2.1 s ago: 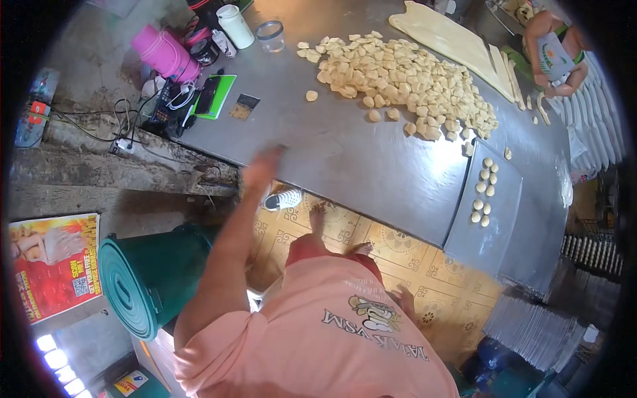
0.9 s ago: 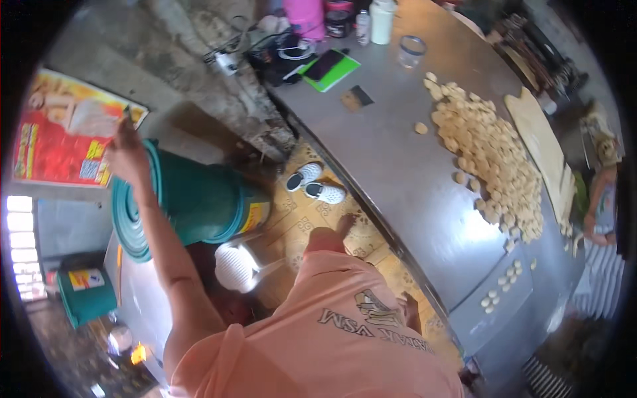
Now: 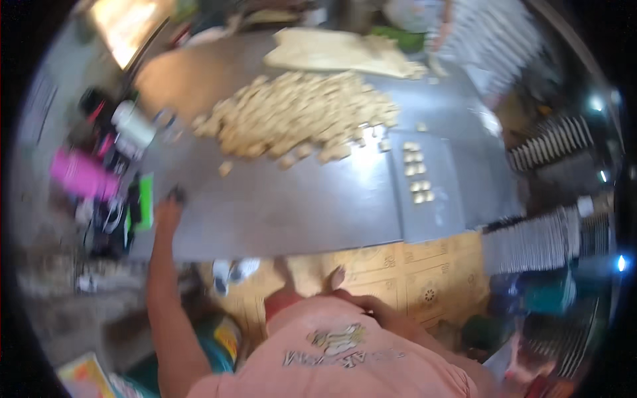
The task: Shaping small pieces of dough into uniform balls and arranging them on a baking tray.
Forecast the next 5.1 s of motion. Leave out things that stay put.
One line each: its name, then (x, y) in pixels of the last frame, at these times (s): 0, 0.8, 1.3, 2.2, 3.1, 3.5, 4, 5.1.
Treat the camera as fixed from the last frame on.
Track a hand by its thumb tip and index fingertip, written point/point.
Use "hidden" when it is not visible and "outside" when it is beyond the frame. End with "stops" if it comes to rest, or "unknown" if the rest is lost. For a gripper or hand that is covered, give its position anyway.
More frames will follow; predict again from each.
metal dough scraper: (177, 196) (263, 246) (247, 221) (252, 205) (258, 190) (261, 215) (221, 222) (234, 204)
left hand: (177, 202)/(174, 193) (261, 257)/(262, 246) (242, 228)/(244, 220) (245, 212)/(244, 206) (251, 193)/(253, 185) (254, 219)/(253, 212) (217, 228)/(215, 221) (227, 211)/(227, 202)

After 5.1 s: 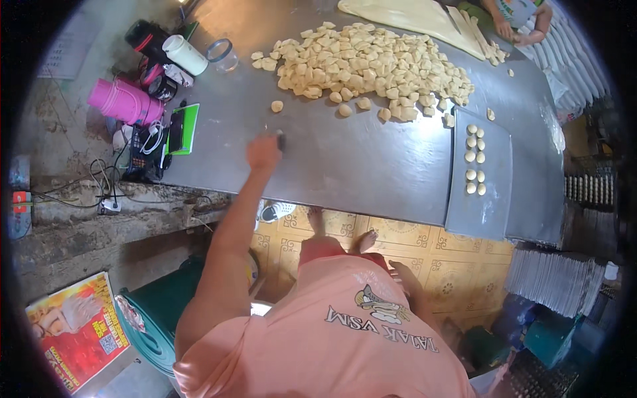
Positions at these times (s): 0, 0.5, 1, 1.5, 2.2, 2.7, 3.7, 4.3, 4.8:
metal dough scraper: (281, 142) (317, 117) (386, 163) (418, 267) (517, 251) (535, 236) (519, 253) hidden hidden
left hand: (272, 148)/(274, 140) (311, 123)/(312, 116) (376, 167)/(391, 158) (410, 264)/(422, 265) (514, 255)/(516, 252) (528, 242)/(531, 239) (511, 263)/(516, 256) (493, 250)/(489, 237) (475, 180)/(465, 167)
right hand: (391, 261)/(388, 265) (396, 267)/(393, 270) (404, 272)/(405, 264) (393, 294)/(396, 288) (432, 339)/(430, 336) (458, 328)/(457, 330) (518, 345)/(519, 338) unknown

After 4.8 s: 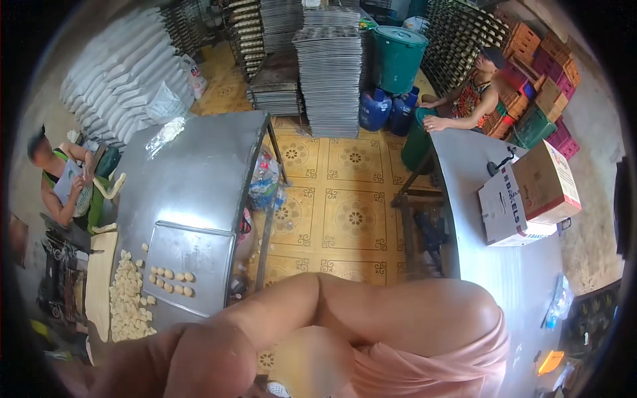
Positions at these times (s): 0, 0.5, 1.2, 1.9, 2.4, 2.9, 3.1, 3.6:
left hand: (153, 332)/(151, 336) (157, 328)/(156, 333) (172, 395)/(174, 397) (179, 391)/(181, 392) (175, 395)/(178, 397) outside outside outside

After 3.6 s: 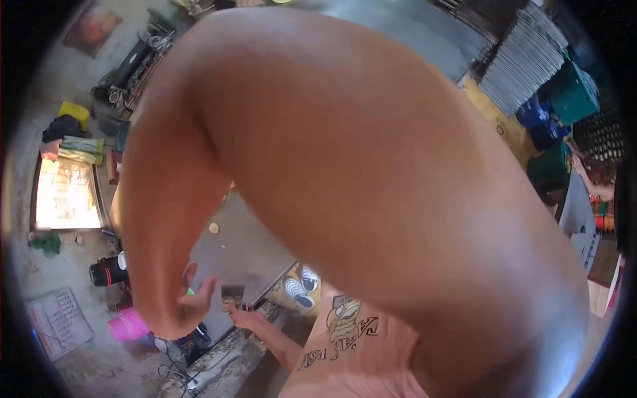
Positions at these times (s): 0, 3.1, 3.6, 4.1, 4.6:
metal dough scraper: (232, 298) hidden (215, 318) stops
left hand: (231, 303)/(230, 303) (113, 170)/(106, 145) (305, 231)/(285, 219) (328, 180)/(316, 171) (361, 108)/(351, 105)

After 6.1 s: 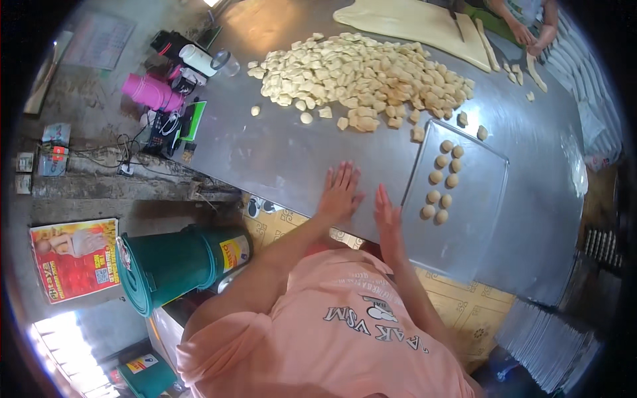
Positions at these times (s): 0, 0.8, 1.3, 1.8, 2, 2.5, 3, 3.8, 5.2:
rounded dough piece: (306, 117) (306, 117) (306, 117) (306, 117) (306, 117) (306, 117) (303, 176) (287, 176) (425, 226)
small dough piece: hidden hidden hidden hidden hidden hidden (357, 136) (339, 171) (435, 228)
left hand: (360, 185)/(357, 162) (277, 165)/(274, 144) (228, 192)/(223, 178) (271, 173)/(262, 157) (326, 149)/(313, 131) (305, 133)/(302, 126) (314, 189)/(315, 184) (289, 180)/(292, 171) (418, 228)/(422, 215)
right hand: (398, 207)/(382, 187) (361, 194)/(385, 181) (362, 190)/(384, 174) (312, 218)/(314, 195) (348, 246)/(356, 226) (356, 190)/(380, 176) (351, 141)/(359, 134) (337, 176)/(340, 167) (431, 235)/(438, 225)

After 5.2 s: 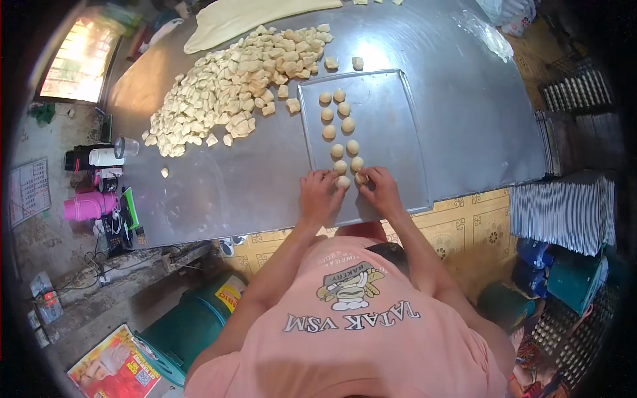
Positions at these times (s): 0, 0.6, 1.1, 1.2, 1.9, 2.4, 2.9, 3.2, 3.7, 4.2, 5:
small cut dough piece: (228, 140) (228, 140) (221, 178) (221, 193) hidden hidden hidden hidden hidden hidden hidden
left hand: (343, 188)/(339, 174) (264, 145)/(258, 140) (231, 171)/(228, 171) (231, 186)/(227, 186) (217, 172)/(215, 164) (211, 169)/(211, 166) (212, 181)/(212, 179) (234, 207)/(232, 204) (239, 206)/(239, 202) (239, 201)/(238, 201) (226, 161)/(231, 163)
right hand: (362, 186)/(362, 173) (361, 166)/(358, 156) (301, 132)/(305, 116) (296, 109)/(298, 95) (262, 158)/(267, 153) (251, 178)/(254, 171) (251, 182)/(252, 177) (264, 198)/(266, 193) (259, 204)/(260, 197) (264, 206)/(262, 201) (267, 197)/(270, 189)

